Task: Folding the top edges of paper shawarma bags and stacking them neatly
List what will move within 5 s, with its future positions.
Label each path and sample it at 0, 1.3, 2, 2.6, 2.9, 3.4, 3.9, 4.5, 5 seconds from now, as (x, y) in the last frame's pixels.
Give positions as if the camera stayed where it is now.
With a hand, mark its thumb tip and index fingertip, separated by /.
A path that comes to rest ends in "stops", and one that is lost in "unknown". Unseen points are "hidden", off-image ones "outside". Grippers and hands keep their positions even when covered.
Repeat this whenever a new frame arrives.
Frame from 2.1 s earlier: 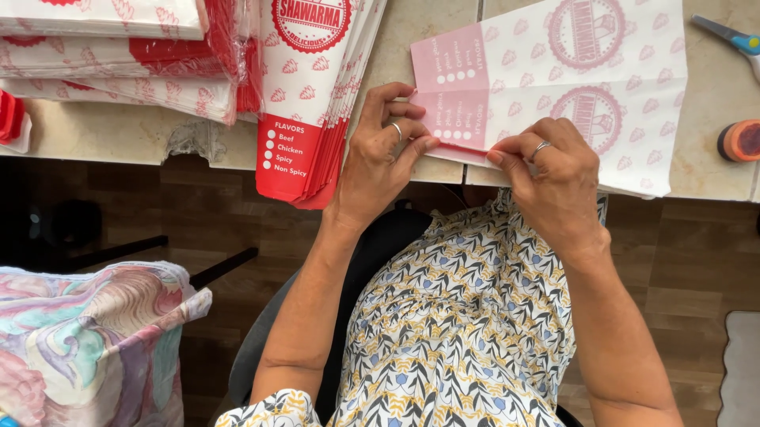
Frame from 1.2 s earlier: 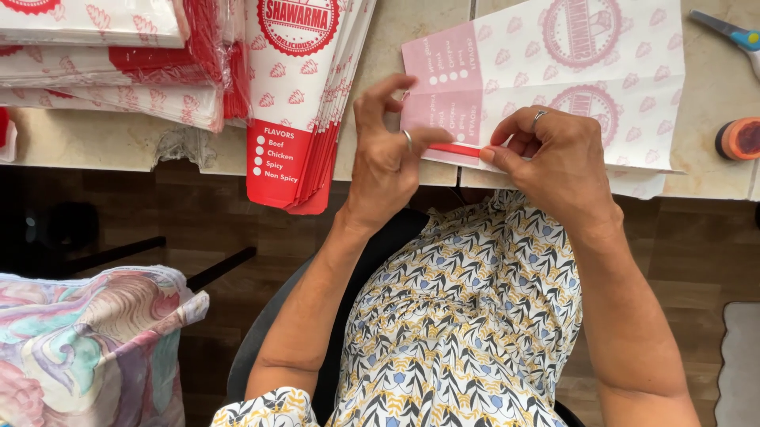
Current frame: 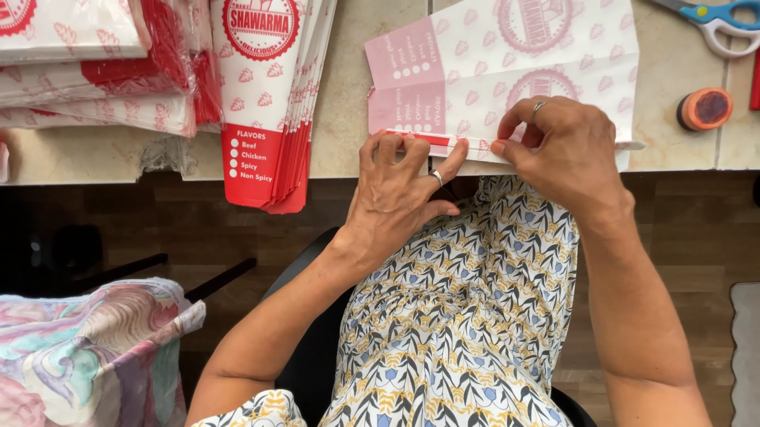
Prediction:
small round orange container: (704, 109) (704, 109) (704, 109) (631, 131) (591, 157) (571, 160) (555, 156) (572, 153) (453, 147)
left hand: (457, 212)/(463, 144) (450, 218)/(496, 143) (446, 212)/(494, 143) (449, 211)/(492, 144) (450, 208)/(491, 144) (452, 207)/(493, 145) (454, 205)/(464, 141) (450, 191)/(447, 137) (468, 205)/(446, 129)
right hand: (496, 144)/(507, 138) (554, 149)/(574, 146) (609, 154)/(625, 139) (598, 137)/(623, 122) (569, 165)/(581, 143) (554, 167)/(569, 146) (535, 166)/(547, 144) (557, 175)/(591, 131) (444, 160)/(467, 105)

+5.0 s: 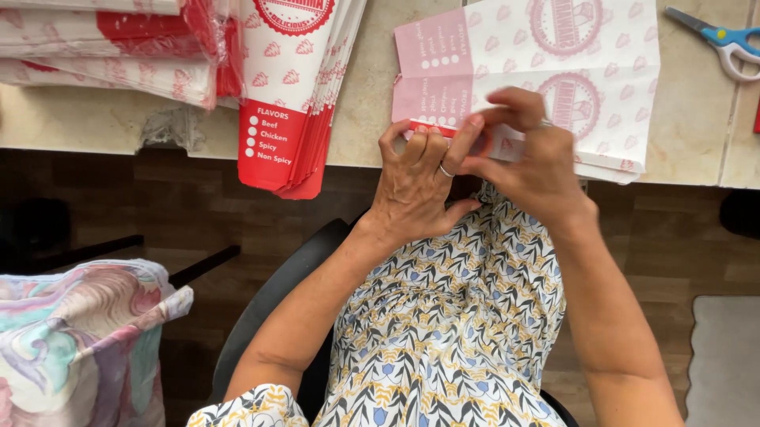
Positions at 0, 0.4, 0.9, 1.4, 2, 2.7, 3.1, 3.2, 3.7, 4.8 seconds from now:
red and white paper shawarma bag: (534, 76) (535, 77) (536, 79) (537, 78) (539, 76) (541, 64) (537, 64) (535, 66) (542, 101) (545, 105)
small round orange container: (477, 142) (461, 138) (399, 129) (387, 114) (367, 106) stops
left hand: (484, 203)/(474, 124) (487, 169)/(476, 127) (407, 125)/(401, 107) (401, 111)/(398, 94) (452, 162)/(466, 145) (501, 159)/(490, 121) (498, 156)/(488, 118) (498, 156)/(487, 119) (494, 160)/(489, 126) (445, 106)/(443, 115)
right hand: (466, 155)/(500, 101) (497, 165)/(508, 147) (511, 159)/(515, 150) (511, 158)/(514, 154) (506, 137)/(518, 145) (528, 105)/(527, 101) outside outside (502, 127)/(512, 131) (513, 133)/(520, 131)

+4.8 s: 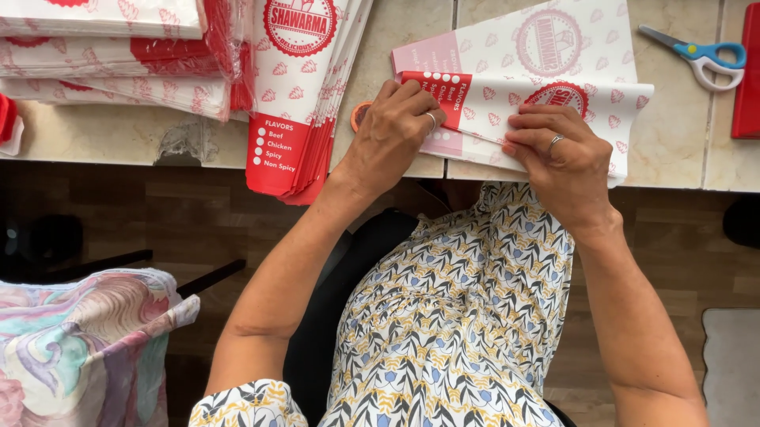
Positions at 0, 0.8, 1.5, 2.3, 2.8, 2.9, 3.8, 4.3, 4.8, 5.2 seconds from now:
left hand: (437, 115)/(435, 124) (437, 113)/(432, 122) (435, 113)/(432, 123) (435, 106)/(434, 116) (433, 103)/(439, 112) (437, 103)/(435, 114) (433, 114)/(458, 121) (440, 105)/(451, 116) (459, 133)/(475, 121) (486, 165)/(495, 124)
right hand: (500, 139)/(506, 136) (583, 142)/(586, 143) (599, 137)/(605, 136) (586, 168)/(595, 166) (589, 167)/(596, 169) (586, 167)/(597, 169) (577, 158)/(576, 161) (568, 157)/(575, 160) (569, 156)/(549, 155) (573, 161)/(543, 155)

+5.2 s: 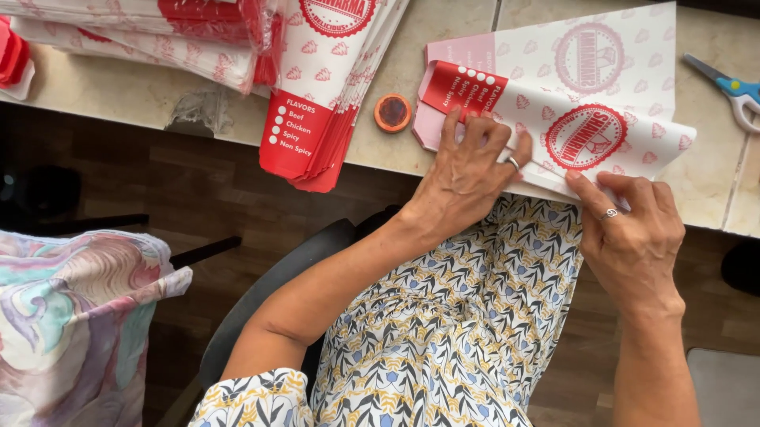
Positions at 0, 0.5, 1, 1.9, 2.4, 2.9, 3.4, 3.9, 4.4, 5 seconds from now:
small round orange container: (392, 113) (392, 113) (511, 108) (652, 118) (532, 90) (480, 78) (694, 128) (622, 196) (445, 83) (705, 149)
left hand: (509, 178)/(526, 138) (504, 120)/(501, 83) (480, 168)/(535, 150) (461, 164)/(543, 143) (466, 165)/(541, 145) (470, 171)/(543, 148) (464, 163)/(545, 146) (468, 162)/(544, 148) (481, 160)/(536, 151) (490, 158)/(551, 143)
right hand: (599, 187)/(571, 176) (389, 191)/(413, 119) (501, 104)/(500, 95) (630, 119)/(638, 109) (524, 96)/(524, 81) (474, 89)/(471, 78) (675, 124)/(691, 114) (609, 199)/(617, 189) (436, 89)/(434, 74) (690, 142)/(704, 133)

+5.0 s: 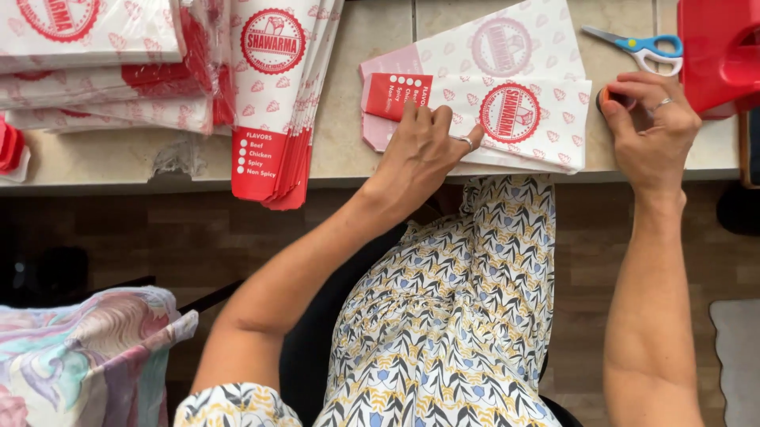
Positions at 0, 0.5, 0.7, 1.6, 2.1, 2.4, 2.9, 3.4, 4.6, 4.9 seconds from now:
red and white paper shawarma bag: (484, 111) (453, 62) (295, 67) (270, 66) (267, 80) stops
small round orange container: (615, 98) (619, 101) (618, 102) (630, 95) stops
unfolded pink and white paper shawarma bag: (477, 59) (477, 59) (477, 59) (477, 59) (480, 86) stops
left hand: (435, 146)/(483, 122) (393, 85)/(409, 52) (257, 96)/(263, 87) (291, 125)/(246, 111) (425, 150)/(420, 128) (434, 152)/(427, 142) (439, 155)/(427, 143) (439, 153)/(425, 145) (439, 160)/(428, 142) (438, 152)/(427, 142)
right hand: (604, 96)/(612, 85) (605, 92)/(617, 84) (605, 94)/(619, 85) (628, 85)/(635, 77) (518, 158)/(525, 150) (518, 156)/(524, 152) (523, 154)/(526, 152) (522, 154)/(525, 153) (508, 154)/(519, 151) (509, 152)/(520, 151)

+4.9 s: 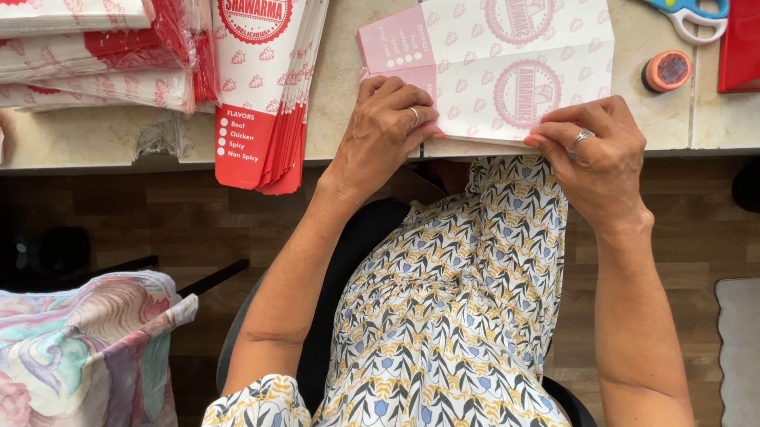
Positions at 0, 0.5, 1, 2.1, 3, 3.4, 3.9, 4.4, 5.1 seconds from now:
left hand: (446, 131)/(434, 120) (447, 130)/(434, 120) (446, 133)/(435, 116) (453, 126)/(433, 120) (457, 133)/(435, 121) (458, 120)/(432, 119) (457, 120)/(432, 118) (452, 126)/(434, 118) (455, 118)/(434, 116)
right hand: (524, 130)/(537, 128) (517, 137)/(536, 130) (520, 131)/(534, 129) (523, 126)/(538, 128) (517, 122)/(537, 126) (508, 127)/(526, 128) (469, 127)/(482, 126) (473, 127)/(476, 125) (465, 125)/(472, 119)

